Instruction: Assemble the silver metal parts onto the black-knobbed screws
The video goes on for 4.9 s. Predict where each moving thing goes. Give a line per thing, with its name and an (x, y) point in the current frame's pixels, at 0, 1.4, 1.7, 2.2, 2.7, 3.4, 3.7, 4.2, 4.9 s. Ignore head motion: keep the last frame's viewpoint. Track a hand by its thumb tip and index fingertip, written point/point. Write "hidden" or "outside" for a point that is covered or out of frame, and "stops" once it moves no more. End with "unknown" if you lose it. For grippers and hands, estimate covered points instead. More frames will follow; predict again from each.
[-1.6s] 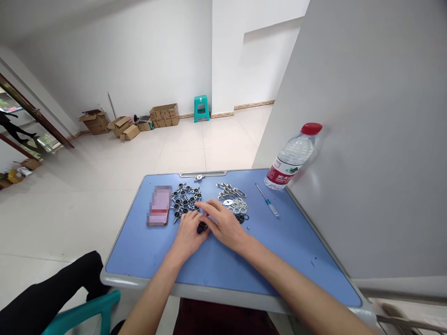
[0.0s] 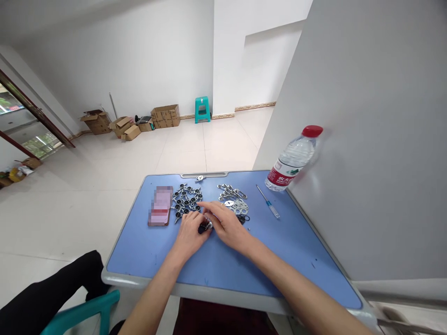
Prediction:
right hand: (209, 212)/(195, 205) (216, 221)/(213, 225) (221, 217)/(218, 220) (225, 218)/(220, 220) (210, 233)/(209, 226) (215, 224)/(210, 227) (214, 224)/(210, 227) (210, 226)/(209, 224) (210, 225)/(210, 225)

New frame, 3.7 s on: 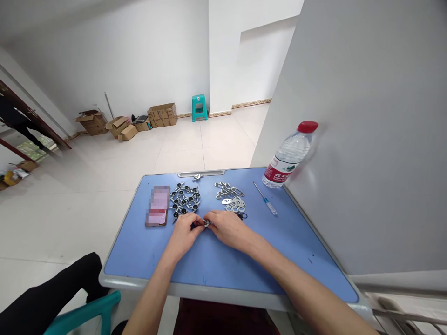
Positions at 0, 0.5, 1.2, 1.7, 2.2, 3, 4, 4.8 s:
left hand: (201, 225)/(203, 228) (199, 223)/(202, 227) (199, 222)/(201, 226) (196, 216)/(199, 221) (201, 217)/(199, 221) (207, 228)/(207, 220) (207, 225)/(210, 225) (202, 219)/(206, 219)
right hand: (212, 223)/(208, 226) (207, 225)/(207, 223) (208, 224)/(207, 224) (205, 228)/(207, 223) (203, 219)/(204, 224) (230, 214)/(227, 219) (212, 222)/(209, 226) (248, 198)/(249, 205)

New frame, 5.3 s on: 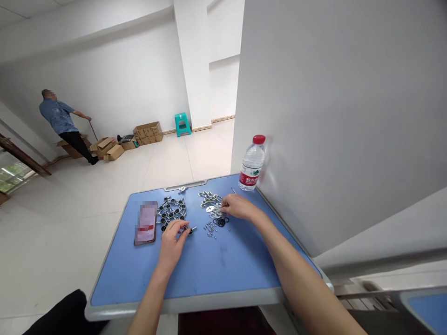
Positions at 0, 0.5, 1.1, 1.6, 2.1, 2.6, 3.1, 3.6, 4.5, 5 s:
left hand: (187, 229)/(189, 225) (185, 226)/(183, 221) (185, 226)/(183, 224) (184, 223)/(183, 222) (214, 244)/(215, 242) (217, 240)/(218, 244) (192, 225)/(198, 223) (190, 225)/(197, 222) (189, 232)/(192, 230) (191, 230)/(194, 222)
right hand: (224, 210)/(223, 213) (192, 226)/(189, 227) (188, 228)/(188, 232) (196, 226)/(194, 229) (221, 216)/(221, 222) (223, 213)/(222, 217) (192, 221)/(199, 233) (193, 210)/(196, 220) (204, 202)/(207, 203) (200, 222)/(197, 221)

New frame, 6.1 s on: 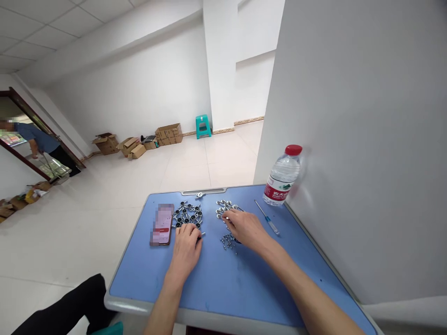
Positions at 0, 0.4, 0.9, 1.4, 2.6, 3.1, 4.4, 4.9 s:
black-knobbed screw with silver oval plate: (200, 195) (200, 195) (199, 194) (204, 210) (205, 251) stops
left hand: (197, 238)/(202, 240) (204, 235)/(206, 237) (202, 197)/(199, 191) (206, 210)/(209, 207) (205, 254)/(209, 245) (207, 252)/(207, 250) stops
right hand: (226, 218)/(224, 222) (225, 218)/(223, 223) (229, 214)/(226, 219) (237, 206)/(229, 200) (223, 207)/(221, 212) (206, 232)/(204, 232) (207, 231)/(206, 237) (207, 233)/(196, 229)

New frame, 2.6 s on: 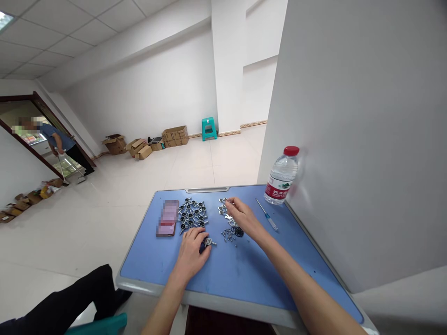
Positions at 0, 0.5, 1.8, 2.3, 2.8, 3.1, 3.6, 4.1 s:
right hand: (224, 201)/(223, 207) (208, 223)/(207, 224) (209, 222)/(208, 227) (209, 224)/(199, 221) stops

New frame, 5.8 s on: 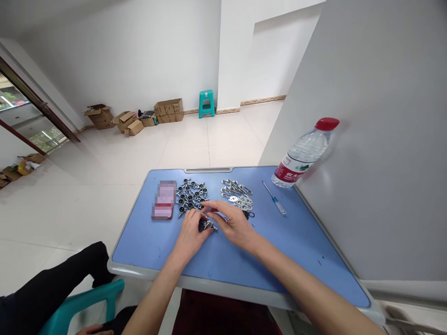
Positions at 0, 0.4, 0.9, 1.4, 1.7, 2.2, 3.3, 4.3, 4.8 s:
small thin screwdriver: (208, 215) (205, 215) hidden hidden hidden (206, 214) (207, 213) (215, 208) hidden
right hand: (212, 212)/(200, 205) (210, 214)/(198, 209) (205, 212)/(194, 210) (204, 212)/(192, 211) (205, 210)/(195, 206) (206, 210)/(196, 205) (208, 213)/(194, 203) (215, 206)/(204, 199) (213, 206)/(200, 199)

